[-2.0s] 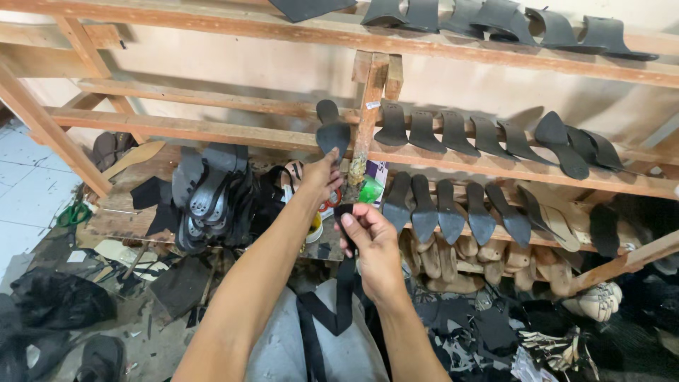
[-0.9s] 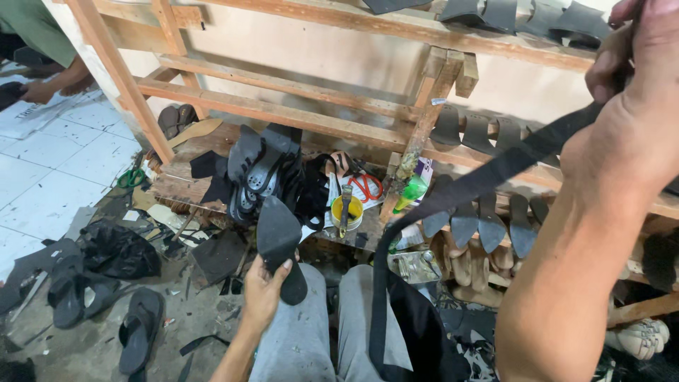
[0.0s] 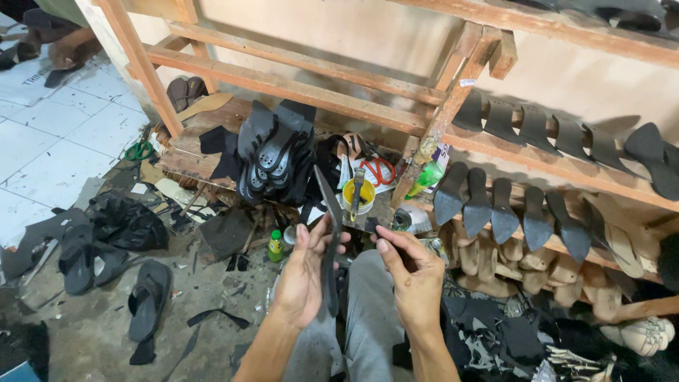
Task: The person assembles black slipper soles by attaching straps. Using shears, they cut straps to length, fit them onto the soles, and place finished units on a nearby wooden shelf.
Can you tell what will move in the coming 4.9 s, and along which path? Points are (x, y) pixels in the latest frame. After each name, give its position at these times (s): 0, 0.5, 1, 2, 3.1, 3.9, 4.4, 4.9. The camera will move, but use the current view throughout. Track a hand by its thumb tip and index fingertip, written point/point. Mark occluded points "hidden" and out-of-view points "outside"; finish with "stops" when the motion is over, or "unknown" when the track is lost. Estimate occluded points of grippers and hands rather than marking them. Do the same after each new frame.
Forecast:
black pointed slipper sole: (332, 236) (345, 259) (348, 242) (338, 237) (335, 237) (299, 224) (297, 221) (295, 212)
long black strap strip: (372, 226) (414, 296) (379, 235) (361, 237) (397, 337) (384, 326) stops
left hand: (306, 228)/(335, 214) (343, 254)/(327, 235) (348, 247)/(336, 225) (338, 234)/(327, 210) (341, 239)/(328, 215) (291, 195)/(323, 210) (287, 192)/(318, 205) (299, 201)/(322, 211)
right hand: (377, 246)/(379, 227) (419, 230)/(414, 228) (380, 254)/(381, 239) (360, 255)/(362, 239) (352, 232)/(357, 230) (347, 251)/(342, 234) (345, 257)/(341, 239) (338, 254)/(335, 240)

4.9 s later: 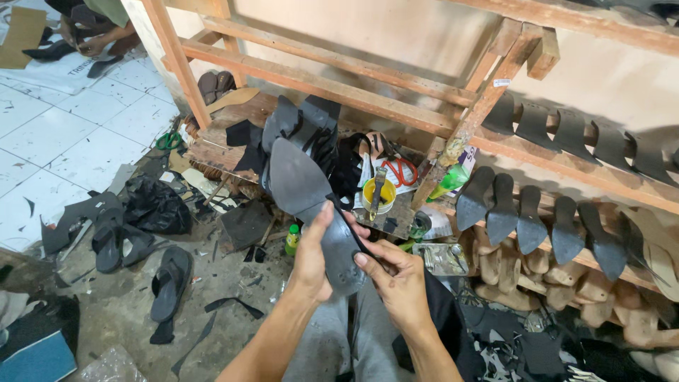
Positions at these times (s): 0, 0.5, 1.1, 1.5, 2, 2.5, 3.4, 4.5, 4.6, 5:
black pointed slipper sole: (318, 213) (296, 195) (339, 287) (344, 292) (347, 274) (354, 271) (359, 237) (351, 236) (350, 235) (347, 229)
long black strap strip: (401, 340) (397, 330) (402, 321) (409, 311) (396, 323) (395, 344) (401, 315) (403, 320) stops
left hand: (323, 203)/(345, 214) (281, 177)/(315, 189) (371, 254)/(370, 216) (365, 258)/(368, 255) (352, 228)/(355, 228) (352, 221)/(357, 221) (343, 168)/(375, 193) (333, 181)/(360, 209) (329, 182)/(356, 212) (322, 187)/(350, 205)
right hand: (359, 259)/(357, 244) (372, 259)/(369, 242) (396, 234)/(386, 220) (395, 220)/(386, 211) (386, 247)/(384, 232) (367, 259)/(370, 234) (389, 226)/(387, 229) (394, 246)/(391, 244) (396, 247)/(392, 244) (387, 266)/(387, 243)

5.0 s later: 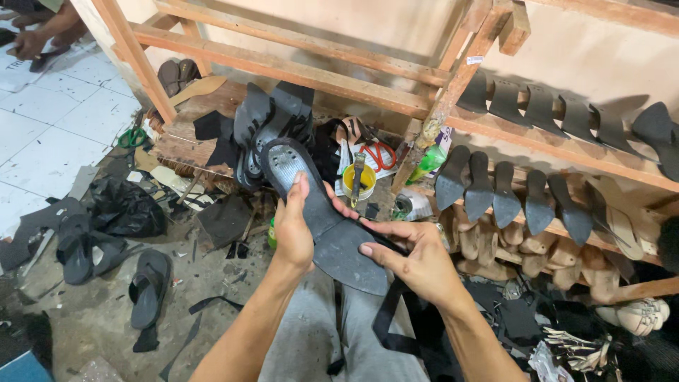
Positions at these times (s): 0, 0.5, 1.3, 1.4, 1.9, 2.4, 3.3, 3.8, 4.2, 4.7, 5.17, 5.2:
black pointed slipper sole: (327, 221) (331, 241) (325, 243) (326, 246) (318, 247) (299, 244) (326, 246) (319, 245) (315, 254) (316, 256) (313, 251) (313, 251)
long black strap strip: (387, 310) (391, 298) (370, 222) (370, 222) (370, 222) (393, 281) (413, 320) (424, 276) (417, 261) (410, 252) (405, 246) (404, 246)
red-handled shears: (376, 150) (376, 150) (367, 135) (369, 137) (369, 130) (382, 177) (450, 239) (407, 295) (396, 278) (400, 270) (394, 265) (392, 268)
left hand: (297, 179)/(328, 195) (333, 207)/(358, 215) (328, 265)/(335, 241) (330, 270)/(334, 243) (324, 277)/(327, 246) (306, 229)/(311, 226) (332, 220)/(346, 239) (342, 226)/(343, 233) (344, 232)/(345, 225) (347, 235)/(348, 225) (341, 229)/(342, 222) (340, 228)/(343, 222)
right hand: (370, 255)/(368, 232) (396, 223)/(381, 207) (361, 133)/(360, 130) (363, 136)/(367, 133) (357, 132)/(363, 132) (368, 194)/(373, 196) (417, 260)/(426, 266) (401, 299)/(394, 307) (384, 304)/(402, 276) (382, 302)/(406, 266) (380, 298)/(402, 267) (380, 298)/(401, 269)

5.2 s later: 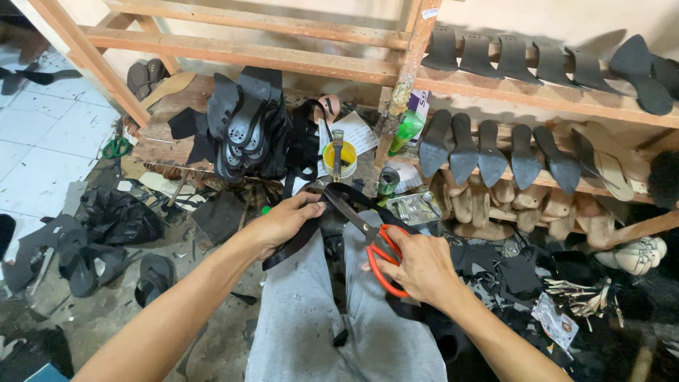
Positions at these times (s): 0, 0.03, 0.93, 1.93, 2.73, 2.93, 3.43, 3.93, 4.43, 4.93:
black pointed slipper sole: (298, 233) (298, 234) (295, 232) (276, 226) (314, 246) (313, 244) (316, 245) (311, 224) (300, 215) (305, 216)
long black strap strip: (386, 216) (386, 216) (371, 208) (396, 246) hidden hidden hidden hidden hidden hidden
red-handled shears: (371, 235) (370, 238) (366, 230) (374, 284) hidden hidden hidden hidden hidden hidden
left hand: (322, 209)/(325, 202) (321, 208)/(325, 201) (317, 211)/(324, 210) (281, 210)/(293, 199) (302, 227)/(311, 195) (314, 230)/(316, 200) (299, 238)/(323, 209) (287, 208)/(309, 197) (278, 202)/(294, 204) (277, 233)/(276, 208)
right hand: (365, 270)/(386, 238) (366, 271)/(385, 240) (357, 267)/(383, 225) (371, 307)/(386, 305) (321, 229)/(324, 222) (324, 227)/(325, 226) (324, 234)/(354, 179) (337, 188)/(327, 175) (319, 221)/(316, 205) (367, 200)/(360, 206)

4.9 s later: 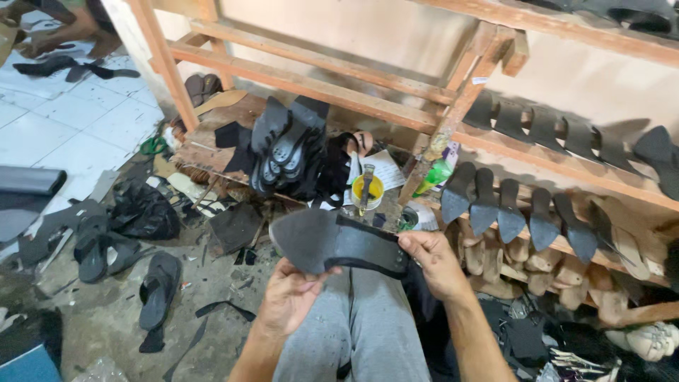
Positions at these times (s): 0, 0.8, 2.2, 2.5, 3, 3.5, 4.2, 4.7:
black pointed slipper sole: (337, 244) (352, 282) (334, 213) (335, 215) (355, 252) (356, 251) (350, 240) (321, 224)
left hand: (312, 256)/(313, 232) (361, 252)/(357, 259) (341, 220)/(302, 183) (311, 202)/(303, 176) (333, 226)/(353, 218) (339, 225)/(351, 216) (333, 211)/(344, 207) (308, 211)/(318, 209)
right hand: (397, 239)/(388, 243) (380, 208)/(369, 211) (356, 254)/(361, 232) (370, 250)/(371, 228) (382, 240)/(372, 227) (364, 250)/(367, 269) (357, 235)/(359, 251) (356, 268)/(344, 274)

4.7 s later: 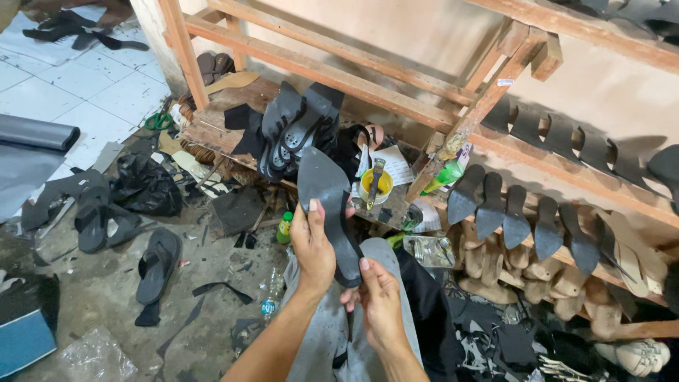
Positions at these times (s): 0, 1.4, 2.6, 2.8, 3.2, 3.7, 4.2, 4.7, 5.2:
black pointed slipper sole: (331, 215) (335, 239) (349, 255) (356, 243) (355, 246) (344, 246) (349, 256) (364, 247) (322, 233)
left hand: (320, 202)/(330, 201) (328, 221)/(333, 218) (339, 240)/(339, 245) (347, 235)/(343, 227) (372, 254)/(372, 225) (321, 210)/(326, 199) (331, 221)/(330, 210) (347, 236)/(354, 239) (309, 211)/(342, 211)
right hand: (362, 262)/(349, 267) (355, 250)/(345, 247) (361, 238)/(360, 230) (380, 226)/(376, 228) (407, 243)/(387, 235) (364, 278)/(357, 272) (357, 252)/(357, 254) (380, 235)/(377, 241) (342, 279)/(338, 277)

